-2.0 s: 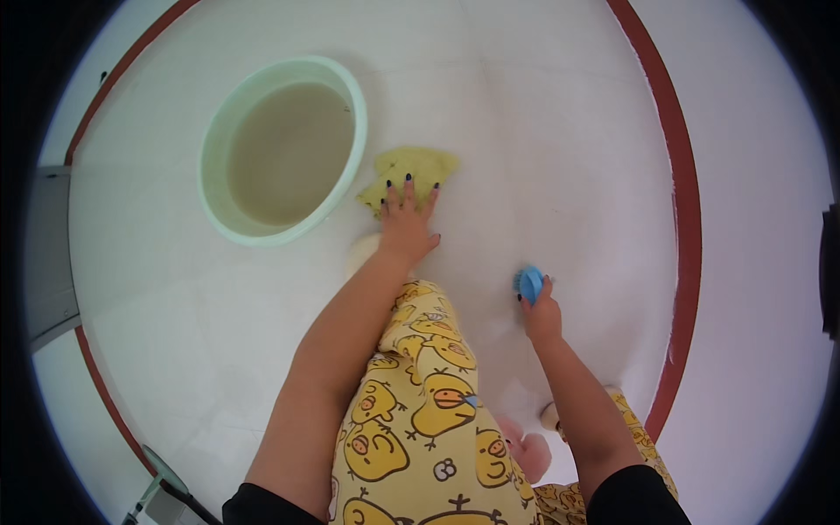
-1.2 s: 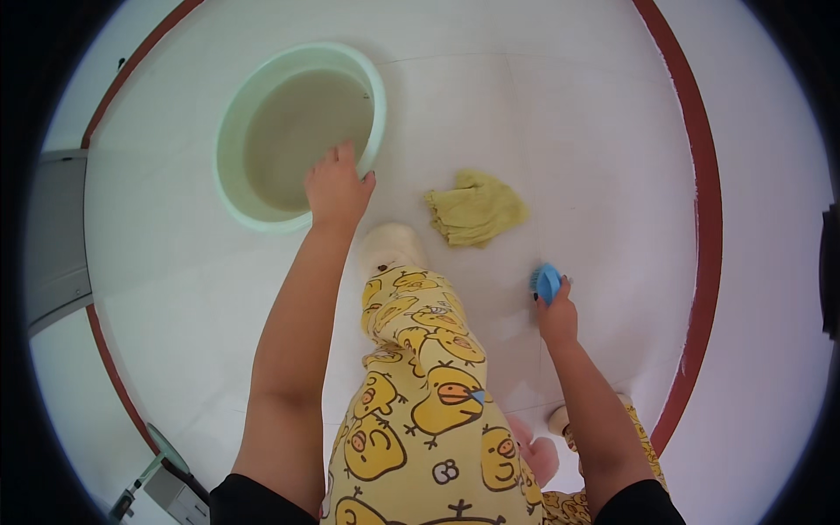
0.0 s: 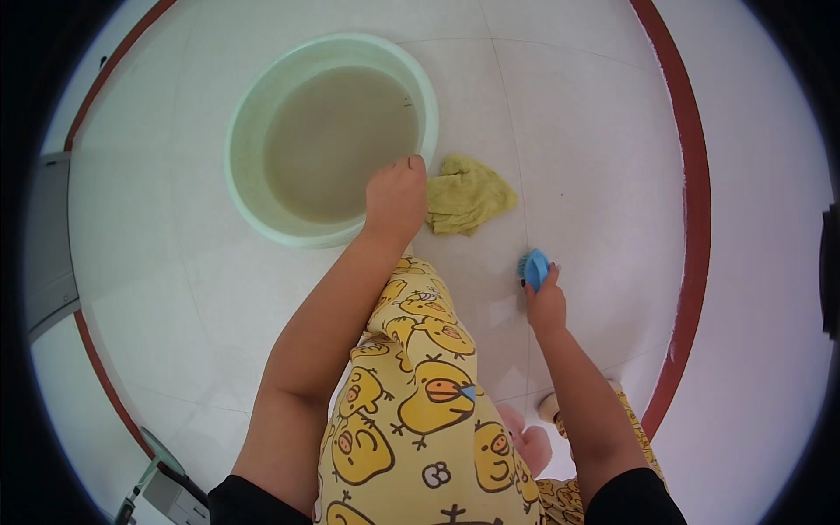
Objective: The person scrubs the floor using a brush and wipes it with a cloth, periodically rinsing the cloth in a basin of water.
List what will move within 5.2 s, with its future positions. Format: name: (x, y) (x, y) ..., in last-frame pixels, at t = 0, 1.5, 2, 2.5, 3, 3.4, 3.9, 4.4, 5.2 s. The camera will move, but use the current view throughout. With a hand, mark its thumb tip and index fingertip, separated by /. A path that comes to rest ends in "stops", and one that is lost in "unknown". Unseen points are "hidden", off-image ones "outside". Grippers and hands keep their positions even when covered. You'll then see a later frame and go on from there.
yellow-green cloth: (467, 196) (467, 196) (467, 196) (472, 172) (435, 171) (425, 175) (423, 179) stops
blue scrub brush: (534, 270) (388, 142) (385, 126) (549, 221) (517, 286) (512, 313) (508, 301) (510, 338) (517, 396)
left hand: (413, 188)/(413, 174) (372, 198)/(364, 196) (375, 194)/(369, 187) (454, 199)/(466, 181) (422, 209)/(450, 185) (412, 214)/(442, 189) (409, 215)/(441, 194) unknown
right hand: (529, 286)/(555, 265) (393, 148)/(378, 135) (414, 130)/(392, 108) (548, 238)/(560, 205) (514, 301)/(520, 274) (513, 324)/(525, 300) (504, 315)/(522, 293) (504, 352)/(523, 333) (512, 408)/(530, 388)

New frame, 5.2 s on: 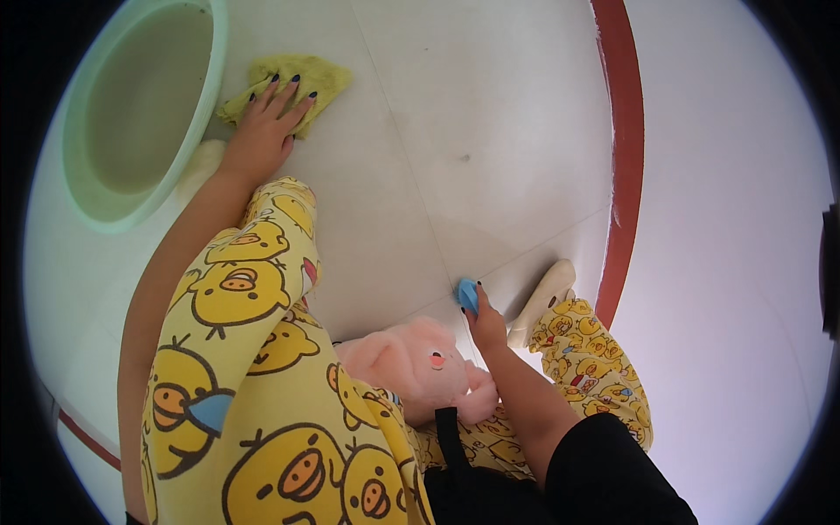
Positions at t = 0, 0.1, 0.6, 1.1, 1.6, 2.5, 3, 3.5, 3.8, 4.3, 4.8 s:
blue scrub brush: (469, 297) (468, 298) (465, 292) (465, 268) (462, 257) (442, 191) (419, 147) (424, 134) (452, 244) (400, 100) (455, 262)
left hand: (280, 135)/(309, 97) (279, 135)/(308, 97) (276, 137)/(305, 100) (279, 133)/(310, 96) (281, 133)/(312, 95) (294, 133)/(318, 100) (296, 132)/(316, 101) (296, 132)/(319, 101) (289, 137)/(313, 105) stops
right hand: (467, 312)/(480, 285) (466, 313)/(480, 286) (473, 301)/(450, 286) (472, 279)/(447, 266) (467, 269)/(444, 254) (445, 209)/(450, 172) (420, 164)/(433, 126) (423, 154)/(441, 114) (449, 259)/(466, 225) (406, 119)/(419, 79) (454, 281)/(469, 250)

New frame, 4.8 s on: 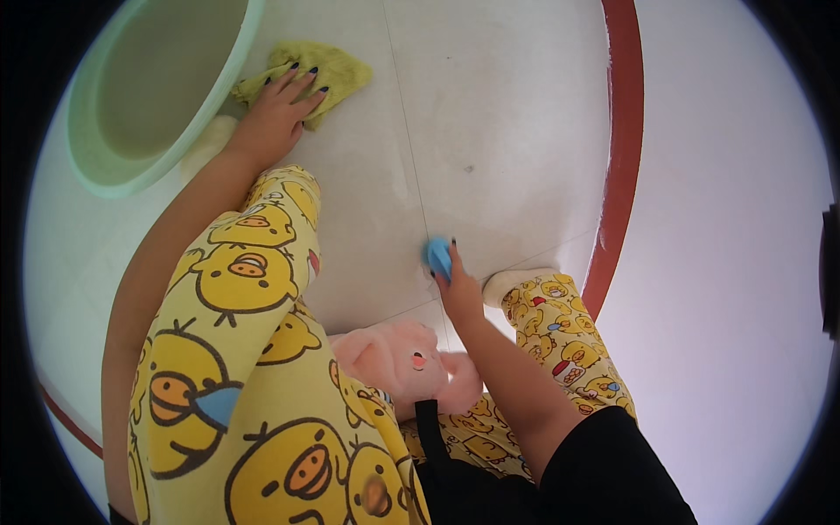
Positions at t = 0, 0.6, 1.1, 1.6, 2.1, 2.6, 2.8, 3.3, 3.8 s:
blue scrub brush: (440, 259) (409, 119) (431, 228) (444, 272) (412, 84) (442, 268) (425, 187) (442, 282) (410, 124)
right hand: (438, 276)/(454, 248) (408, 141)/(432, 108) (431, 245)/(447, 213) (441, 286)/(459, 259) (406, 105)/(437, 72) (437, 281)/(458, 253) (420, 206)/(448, 175) (437, 297)/(461, 271) (403, 145)/(436, 115)

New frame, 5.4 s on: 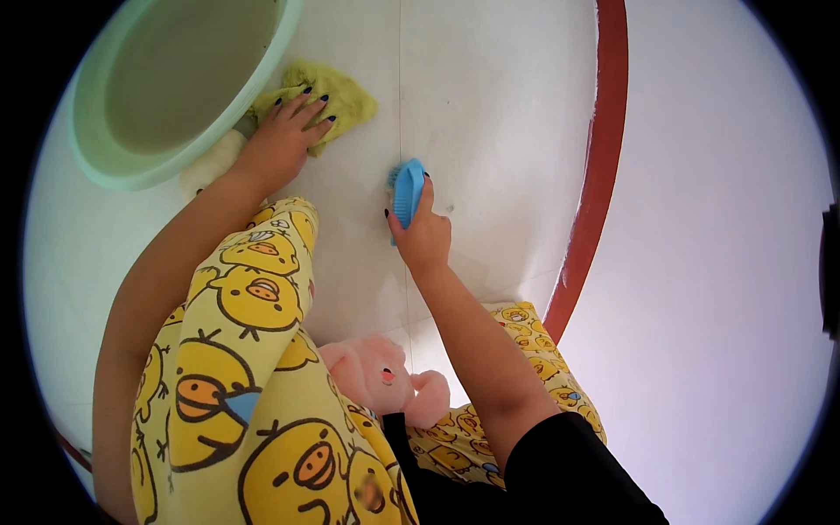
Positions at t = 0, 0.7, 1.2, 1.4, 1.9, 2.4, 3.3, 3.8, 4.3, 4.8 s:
yellow-green cloth: (316, 102) (314, 108) (313, 112) stops
blue scrub brush: (407, 196) (412, 58) (409, 218) (409, 194) (408, 58) (411, 228) (402, 140) (413, 336) (398, 184) (406, 173)
right hand: (394, 218)/(430, 178) (401, 82)/(440, 43) (401, 241)/(431, 199) (403, 218)/(432, 175) (393, 79)/(435, 39) (404, 252)/(431, 210) (394, 167)/(429, 124) (414, 354)/(424, 322) (395, 209)/(420, 166) (392, 197)/(427, 157)

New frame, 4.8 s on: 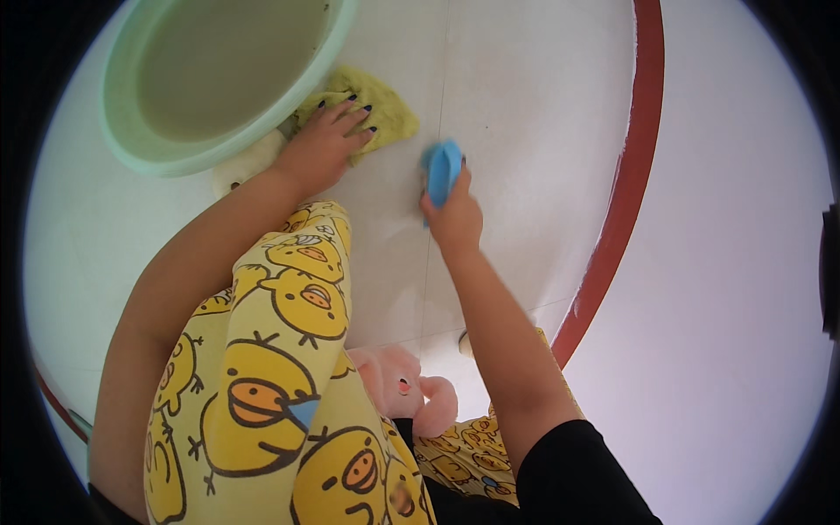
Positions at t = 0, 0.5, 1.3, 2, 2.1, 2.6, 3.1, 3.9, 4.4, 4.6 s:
yellow-green cloth: (358, 109) (365, 105) (364, 108) (369, 110) (363, 112) (367, 109) (363, 108) (381, 93) (409, 84) (412, 79)
blue scrub brush: (442, 175) (442, 110) (447, 147) (456, 167) (445, 179) (458, 75) (436, 276) (454, 261) (477, 273) (490, 279)
left hand: (340, 154)/(367, 133) (344, 152)/(371, 128) (346, 154)/(371, 132) (348, 156)/(374, 133) (345, 157)/(371, 134) (343, 152)/(371, 131) (344, 148)/(372, 128) (358, 131)/(381, 116) (355, 115)/(374, 73) (358, 135)/(386, 86)
right hand: (426, 197)/(465, 162) (436, 136)/(476, 100) (438, 170)/(475, 131) (446, 187)/(481, 145) (441, 200)/(475, 157) (445, 93)/(482, 62) (427, 293)/(449, 259) (437, 272)/(470, 241) (358, 128)/(373, 76) (362, 123)/(384, 69)

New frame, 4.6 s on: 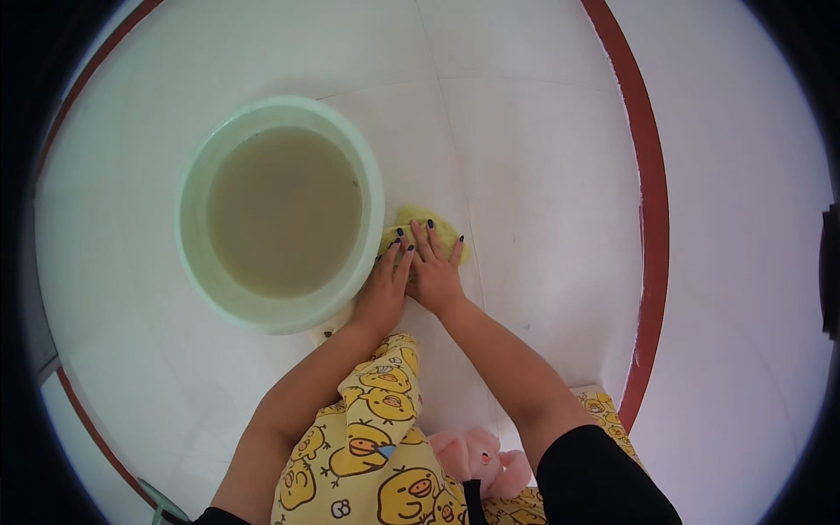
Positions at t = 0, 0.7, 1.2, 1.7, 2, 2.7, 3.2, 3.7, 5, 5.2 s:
yellow-green cloth: (424, 240) (444, 317) (424, 287) (389, 249) (398, 250) (396, 257) (396, 250) (406, 266) (406, 112) (430, 178)
blue scrub brush: (496, 374) (508, 392) (508, 392) (477, 358) (461, 285) (490, 399) (494, 405) (553, 327) (603, 335) (598, 338)
left hand: (401, 290)/(406, 254) (426, 318)/(434, 286) (402, 304)/(413, 277) (373, 276)/(398, 252) (388, 276)/(409, 256) (384, 283)/(407, 260) (380, 282)/(404, 256) (385, 288)/(395, 250) (404, 153)/(418, 96) (423, 231)/(444, 172)
right hand: (401, 281)/(402, 239) (446, 332)/(430, 315) (466, 341)/(488, 311) (467, 368)/(487, 339) (461, 302)/(484, 269) (484, 407)/(500, 379) (488, 427)/(499, 402) (524, 334)/(552, 314) (543, 326)/(570, 314) (540, 329)/(567, 317)

